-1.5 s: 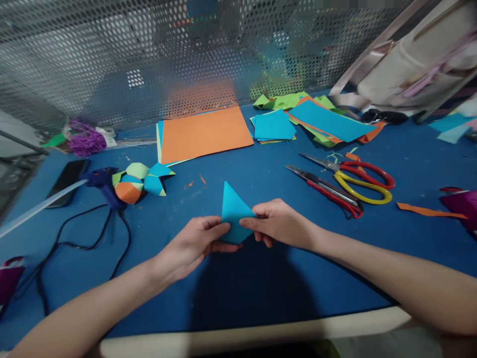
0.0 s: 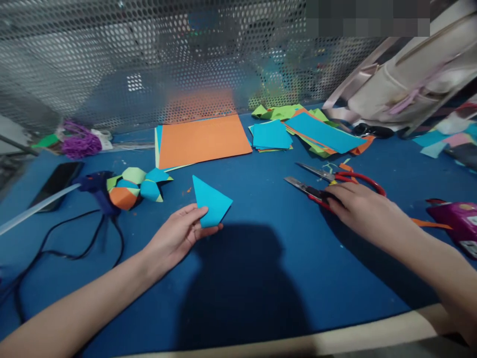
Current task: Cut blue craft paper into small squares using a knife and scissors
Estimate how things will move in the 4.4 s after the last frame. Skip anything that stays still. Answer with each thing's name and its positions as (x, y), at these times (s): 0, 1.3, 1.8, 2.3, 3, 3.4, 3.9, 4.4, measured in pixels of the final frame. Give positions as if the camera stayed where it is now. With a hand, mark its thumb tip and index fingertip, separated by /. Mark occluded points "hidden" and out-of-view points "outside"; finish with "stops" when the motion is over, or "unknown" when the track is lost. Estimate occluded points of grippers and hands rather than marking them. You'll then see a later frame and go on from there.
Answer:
folded blue paper piece: (212, 202) (217, 196) (214, 196) (215, 199) (232, 212) (234, 221) (218, 203) (220, 206)
red and yellow scissors: (337, 179) (316, 243) (334, 209) (321, 200) (276, 192) (264, 201) (298, 221) (290, 227)
red and black utility knife: (316, 195) (333, 193) (315, 206) (343, 192) stops
left hand: (209, 209)/(212, 211) (218, 202)/(219, 204) (213, 202)/(219, 200) (213, 203)/(222, 207) (239, 214)/(237, 224) (238, 213)/(238, 216) (223, 197)/(222, 204) (225, 200)/(221, 208)
right hand: (330, 198)/(324, 195) (330, 253)/(316, 235) (344, 226)/(334, 208) (323, 209)/(317, 186) (255, 213)/(259, 185) (246, 216)/(250, 193) (279, 236)/(278, 216) (268, 244)/(269, 228)

